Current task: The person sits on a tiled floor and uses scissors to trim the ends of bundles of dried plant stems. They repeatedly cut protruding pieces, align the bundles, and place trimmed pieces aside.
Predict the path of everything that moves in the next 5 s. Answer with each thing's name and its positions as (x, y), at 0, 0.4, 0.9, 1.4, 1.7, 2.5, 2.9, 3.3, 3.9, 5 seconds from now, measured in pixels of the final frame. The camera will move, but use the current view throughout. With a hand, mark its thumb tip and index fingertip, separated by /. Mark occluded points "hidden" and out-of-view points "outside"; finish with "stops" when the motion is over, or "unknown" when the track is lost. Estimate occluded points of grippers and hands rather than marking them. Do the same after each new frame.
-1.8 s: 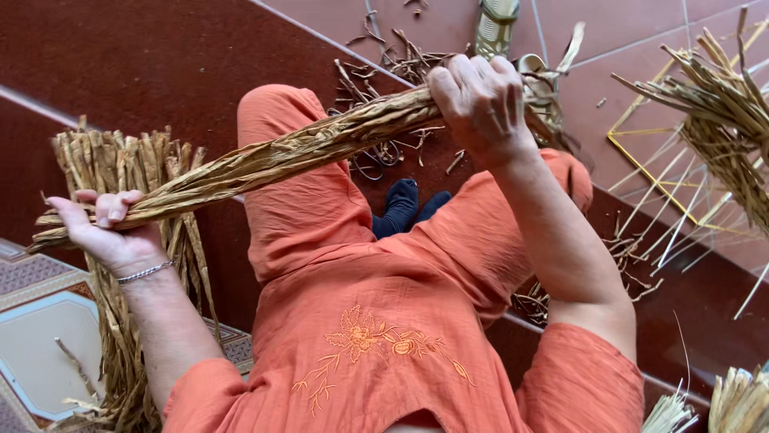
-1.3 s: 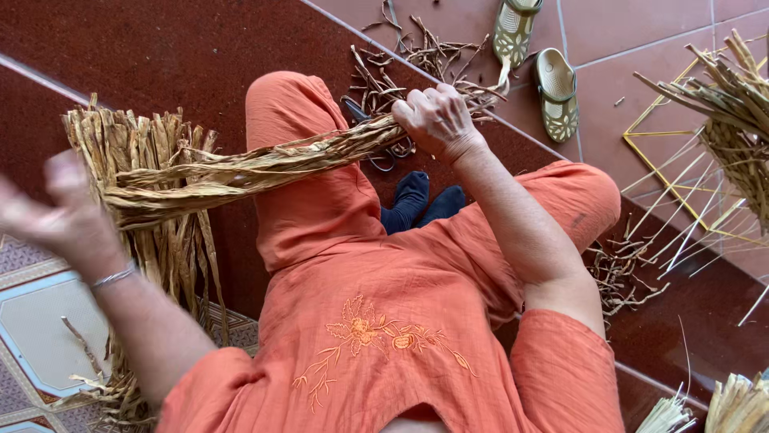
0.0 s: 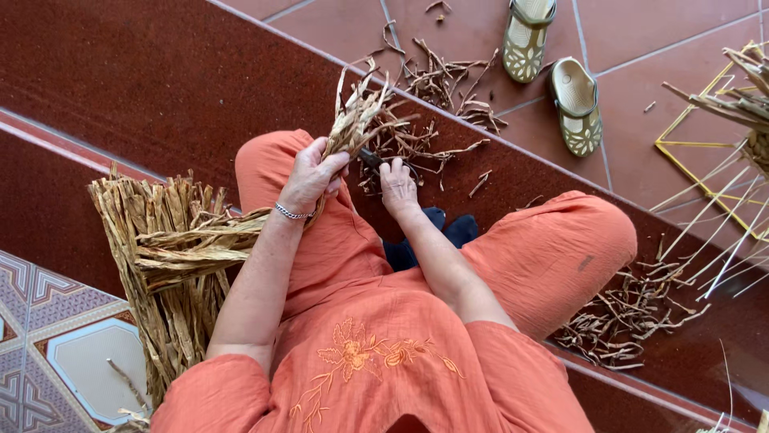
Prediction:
small bundle of dried brown stems: (270, 216) (257, 224) (265, 222) (266, 223) (263, 223) (262, 220) (257, 220) (254, 221) (256, 222) (264, 219)
black metal scissors: (382, 166) (380, 173) (409, 209) (399, 209) (403, 213) (417, 202) (432, 193) (426, 198) (430, 213) (433, 199)
left hand: (346, 153)/(345, 152) (343, 150)/(340, 148) (357, 151)/(353, 134) (367, 159)/(368, 134) (366, 160)/(367, 134) (365, 170)/(366, 153) (362, 175)/(366, 157) (357, 177)/(362, 158) (354, 159)/(359, 165) (356, 154)/(368, 161)
right hand: (385, 177)/(378, 160) (386, 179)/(393, 159) (415, 204)/(393, 192) (392, 209)/(387, 189) (393, 214)/(388, 195) (416, 200)/(404, 178) (429, 191)/(411, 181) (417, 195)/(408, 174) (448, 207)/(401, 189) (400, 212)/(431, 166)

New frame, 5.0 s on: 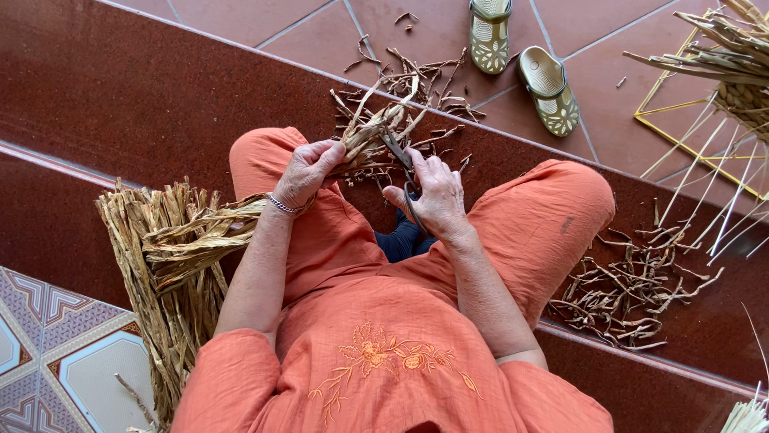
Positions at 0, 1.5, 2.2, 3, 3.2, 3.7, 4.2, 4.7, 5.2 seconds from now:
small bundle of dried brown stems: (255, 214) (264, 210) (252, 211) (242, 212) (237, 212) (232, 218) (282, 201) stops
black metal scissors: (405, 168) (414, 156) (440, 158) (427, 146) (414, 146) (419, 126) (443, 136) (385, 158) (406, 151)
left hand: (337, 147)/(349, 153) (358, 174)/(358, 163) (333, 153)/(338, 146) (308, 143)/(312, 150) (298, 144)/(300, 154) (298, 162)/(306, 166) (273, 148)/(294, 144) (271, 155)/(286, 160) (267, 146)/(288, 149)
right hand: (382, 194)/(408, 149) (422, 161)/(411, 175) (442, 152)/(420, 147) (435, 141)/(407, 146) (430, 138)/(397, 137) (447, 119)/(394, 121) (467, 133)/(413, 131) (417, 142)/(357, 161) (429, 140)/(385, 152)

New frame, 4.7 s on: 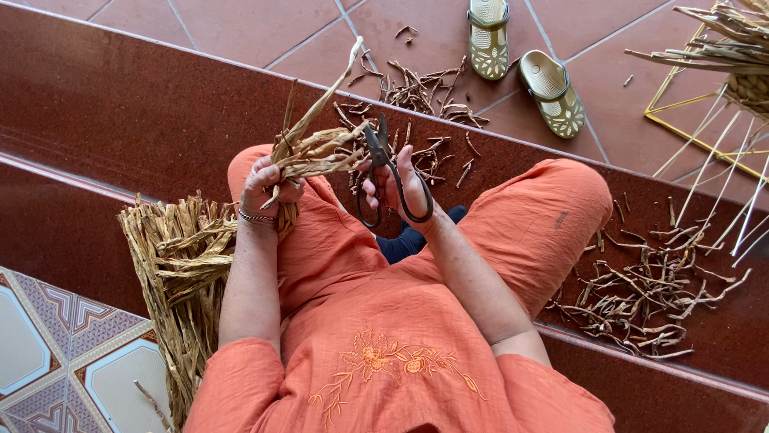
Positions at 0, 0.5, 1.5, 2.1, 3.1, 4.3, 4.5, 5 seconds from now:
small bundle of dried brown stems: (286, 214) (286, 214) (283, 213) (284, 210) (253, 230) (267, 232) stops
black metal scissors: (383, 166) (405, 158) (375, 180) (387, 195) (359, 195) (386, 174) (387, 174) (387, 182)
left hand: (274, 167)/(288, 171) (270, 158)/(290, 161) (259, 149)/(279, 156) (254, 136)/(279, 146) (312, 158)/(321, 166) (348, 169)/(358, 172) (346, 169)/(356, 168) (348, 171)/(354, 159)
right hand: (413, 149)/(358, 170) (425, 147)/(384, 160) (384, 164)/(357, 176) (372, 184)/(376, 178) (353, 198)/(359, 210) (368, 194)/(394, 150) (369, 193)/(394, 158) (372, 188)/(383, 173)

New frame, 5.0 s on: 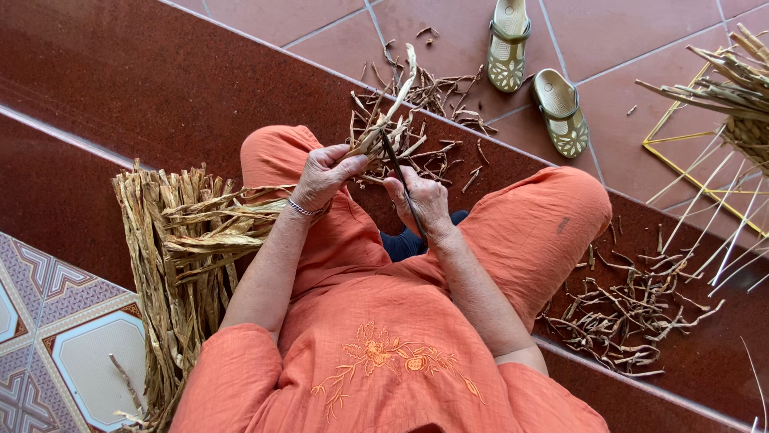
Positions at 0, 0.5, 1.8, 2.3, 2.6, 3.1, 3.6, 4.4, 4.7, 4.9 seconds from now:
small bundle of dried brown stems: (272, 213) (270, 213) (277, 205) (265, 207) (264, 221) (259, 225) (260, 217) (111, 246) (35, 261) (163, 337)
black metal scissors: (399, 178) (395, 180) (368, 175) (370, 175) (374, 164) (383, 157) (418, 151) (431, 153) (409, 152) (395, 145)
left hand: (361, 162)/(368, 151) (360, 163)/(366, 150) (271, 132)/(289, 134) (237, 139)/(258, 141) (233, 171)/(250, 175) (234, 177)/(250, 177) (225, 151)/(264, 136) unknown
right hand: (385, 182)/(395, 169) (377, 189)/(398, 166) (392, 151)/(343, 171) (391, 156)/(344, 174) (399, 145)/(348, 158) (401, 140)/(357, 151) (426, 130)/(394, 146) (406, 137)/(418, 152) (383, 148)/(400, 155) (378, 156)/(394, 151)

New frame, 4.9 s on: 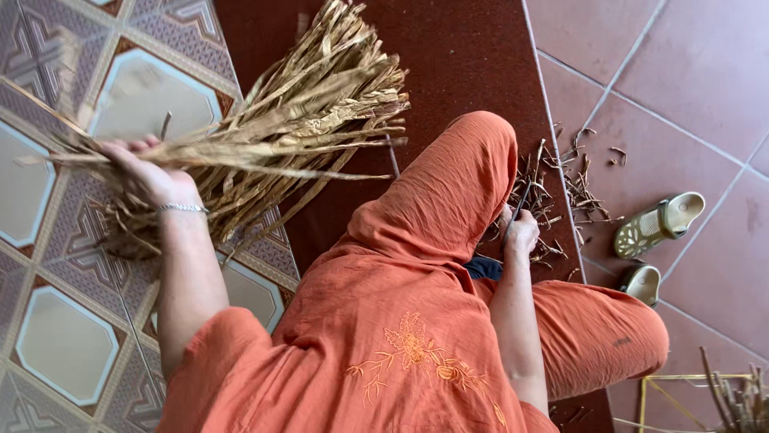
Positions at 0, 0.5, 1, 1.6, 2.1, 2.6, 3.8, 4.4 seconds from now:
small bundle of dried brown stems: (228, 150) (250, 174) hidden hidden hidden hidden hidden hidden
left hand: (82, 129)/(104, 130) (184, 202)/(177, 235) (363, 226)/(365, 154) (380, 168)/(371, 99) (283, 56)/(253, 64) (345, 65)/(337, 75) (345, 175)/(352, 181) (286, 239)/(269, 240)
right hand: (502, 198)/(513, 206) (487, 198)/(516, 190) (555, 174)/(565, 173) (389, 152)/(388, 157) (380, 146)/(394, 134) (385, 151)/(396, 145) (521, 131)/(502, 132) (412, 87)/(413, 86)

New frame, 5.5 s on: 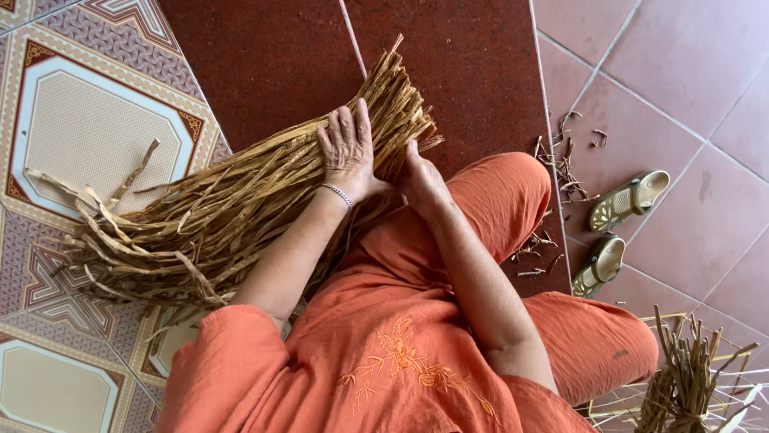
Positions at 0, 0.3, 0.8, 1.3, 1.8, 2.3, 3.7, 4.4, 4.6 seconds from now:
large bundle of dried brown stems: (270, 192) (262, 197) (251, 186) (280, 137) (558, 308) outside outside stops
left hand: (396, 191)/(355, 101) (380, 168)/(343, 89) (350, 144)/(333, 74) (347, 94)/(351, 58) (564, 392)/(603, 388) outside (505, 394)/(515, 389) (502, 390)/(507, 385) (508, 389)/(509, 382)
right hand: (415, 136)/(384, 150) (402, 147)/(393, 161) (421, 168)/(419, 152) (439, 223)/(426, 204) (518, 329)/(537, 305) outside (479, 378)/(525, 421) outside outside

